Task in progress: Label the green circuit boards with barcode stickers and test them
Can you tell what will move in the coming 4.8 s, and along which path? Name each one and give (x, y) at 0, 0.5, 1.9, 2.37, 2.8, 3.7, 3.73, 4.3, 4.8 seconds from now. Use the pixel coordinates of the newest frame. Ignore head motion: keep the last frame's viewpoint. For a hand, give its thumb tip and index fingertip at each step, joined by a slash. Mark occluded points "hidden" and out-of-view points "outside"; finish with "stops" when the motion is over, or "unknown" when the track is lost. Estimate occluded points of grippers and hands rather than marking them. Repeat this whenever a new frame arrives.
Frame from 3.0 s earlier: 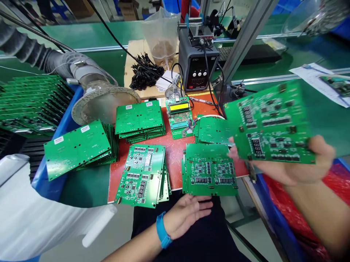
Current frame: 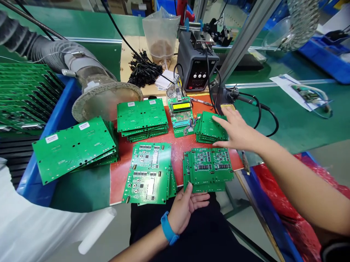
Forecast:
stack of green circuit boards: (149, 174) (149, 174) (149, 174) (149, 174) (149, 174) (150, 177) (150, 176) (158, 188) (148, 195)
left hand: (191, 181)/(199, 186) (192, 181)/(201, 185) (199, 191)/(200, 189) (200, 190)/(200, 190) (207, 200)/(205, 190) (141, 216)/(152, 204) (143, 213)/(153, 201) (141, 213)/(144, 204) (139, 212)/(143, 208)
right hand: (214, 144)/(211, 121) (218, 181)/(206, 163) (212, 144)/(209, 120) (223, 164)/(207, 157) (207, 185)/(193, 159) (156, 159)/(149, 146) (150, 158)/(146, 144) (176, 204)/(165, 193) (165, 164)/(154, 162)

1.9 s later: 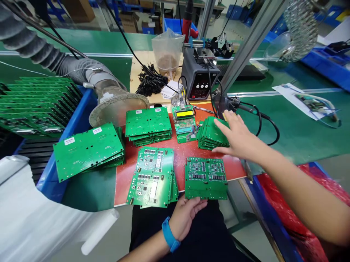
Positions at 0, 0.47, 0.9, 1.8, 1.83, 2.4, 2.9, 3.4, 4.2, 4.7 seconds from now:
stack of green circuit boards: (153, 178) (153, 178) (153, 178) (153, 180) (153, 180) (160, 192) (149, 198) (150, 201) (134, 212) (130, 213)
green circuit board: hidden hidden hidden hidden hidden (161, 190) (165, 189) (167, 180) (168, 168) (168, 168)
left hand: (200, 196)/(201, 194) (201, 196)/(201, 196) (207, 206)/(206, 195) (143, 217)/(154, 206) (145, 215)/(155, 204) (143, 215)/(147, 206) (141, 214)/(145, 210) (127, 215)/(140, 204) (100, 229)/(117, 213) (94, 231)/(120, 212)
right hand: (214, 150)/(210, 127) (224, 170)/(208, 163) (208, 191)/(195, 164) (159, 162)/(154, 150) (154, 161)/(150, 149) (177, 207)/(166, 196) (167, 167)/(158, 165) (168, 219)/(143, 189) (162, 202)/(149, 178) (126, 229)/(114, 225)

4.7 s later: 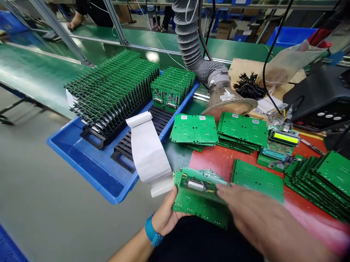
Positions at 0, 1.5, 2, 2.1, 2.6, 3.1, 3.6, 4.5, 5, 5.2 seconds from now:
green circuit board: hidden hidden (203, 197) (198, 198) (199, 193) (257, 176) (261, 178) hidden hidden hidden
green circuit board: hidden hidden hidden hidden hidden (202, 194) (200, 190) (253, 181) (271, 180) (271, 180)
left hand: (177, 186)/(191, 186) (176, 182)/(192, 183) (178, 182)/(193, 183) (177, 182)/(193, 183) (178, 182)/(192, 182) (181, 181)/(191, 181) (179, 181)/(193, 184) (179, 179)/(190, 179) (176, 178)/(194, 180) (166, 175)/(194, 179)
right hand: (237, 211)/(219, 198) (217, 209)/(208, 195) (224, 220)/(211, 201) (238, 211)/(223, 192) (203, 212)/(200, 178) (258, 190)/(259, 165) (234, 214)/(212, 202) (250, 203)/(250, 167) (205, 209)/(199, 199) (229, 202)/(209, 193)

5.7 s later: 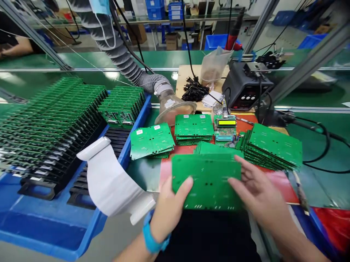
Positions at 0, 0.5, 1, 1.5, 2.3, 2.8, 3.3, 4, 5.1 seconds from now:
stack of green circuit boards: (272, 148) (272, 148) (272, 148) (272, 148) (272, 148) (263, 146) (266, 157) (280, 179) (271, 176)
green circuit board: (208, 182) (223, 162) hidden hidden hidden hidden hidden hidden hidden
stack of green circuit boards: (218, 150) (222, 165) (220, 168) (216, 168) (205, 168) stops
left hand: (189, 179)/(189, 171) (213, 157)/(208, 152) (212, 193)/(190, 153) (217, 198)/(181, 150) (195, 172)/(189, 164) (263, 161)/(241, 151) unknown
right hand: (230, 179)/(235, 157) (240, 163)/(236, 158) (238, 180)/(241, 152) (225, 185)/(235, 151) (251, 174)/(240, 168) (304, 147)/(283, 150) (293, 159)/(286, 156) (306, 178)/(294, 168) (289, 192)/(297, 156)

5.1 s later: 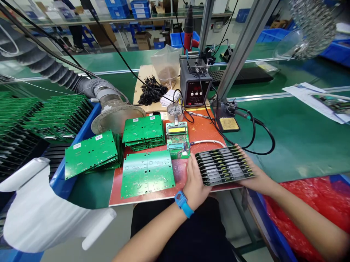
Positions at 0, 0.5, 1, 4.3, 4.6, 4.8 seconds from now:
white barcode sticker strip: (46, 215) (46, 215) (46, 215) hidden outside outside
stack of green circuit boards: (224, 165) (216, 169) (198, 172) (199, 166) stops
stack of green circuit boards: (148, 173) (148, 173) (150, 174) (158, 170) stops
left hand: (217, 183)/(193, 154) (203, 186)/(190, 167) (123, 185)/(129, 172) unknown
right hand: (230, 180)/(236, 145) (227, 173)/(216, 166) (202, 172)/(200, 156) unknown

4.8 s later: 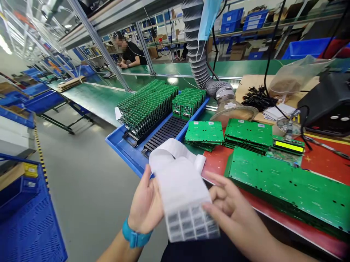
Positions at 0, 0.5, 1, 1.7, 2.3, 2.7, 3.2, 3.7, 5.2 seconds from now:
white barcode sticker strip: (182, 193) (206, 194) (221, 193) (226, 194) (231, 196) (256, 201) (254, 192) (275, 208) hidden
left hand: (155, 165)/(181, 179) (216, 204)/(214, 208) (221, 185)/(223, 185) (228, 187)/(229, 187) (224, 180)/(222, 186) (247, 187)/(255, 188) (242, 177)/(251, 174) (259, 184)/(256, 198) unknown
right hand: (203, 201)/(202, 174) (226, 208)/(223, 202) (234, 193)/(238, 200) (236, 190)/(234, 196) (248, 182)/(248, 189) (245, 151)/(249, 157) (275, 156)/(269, 149) (269, 185)/(270, 190) outside

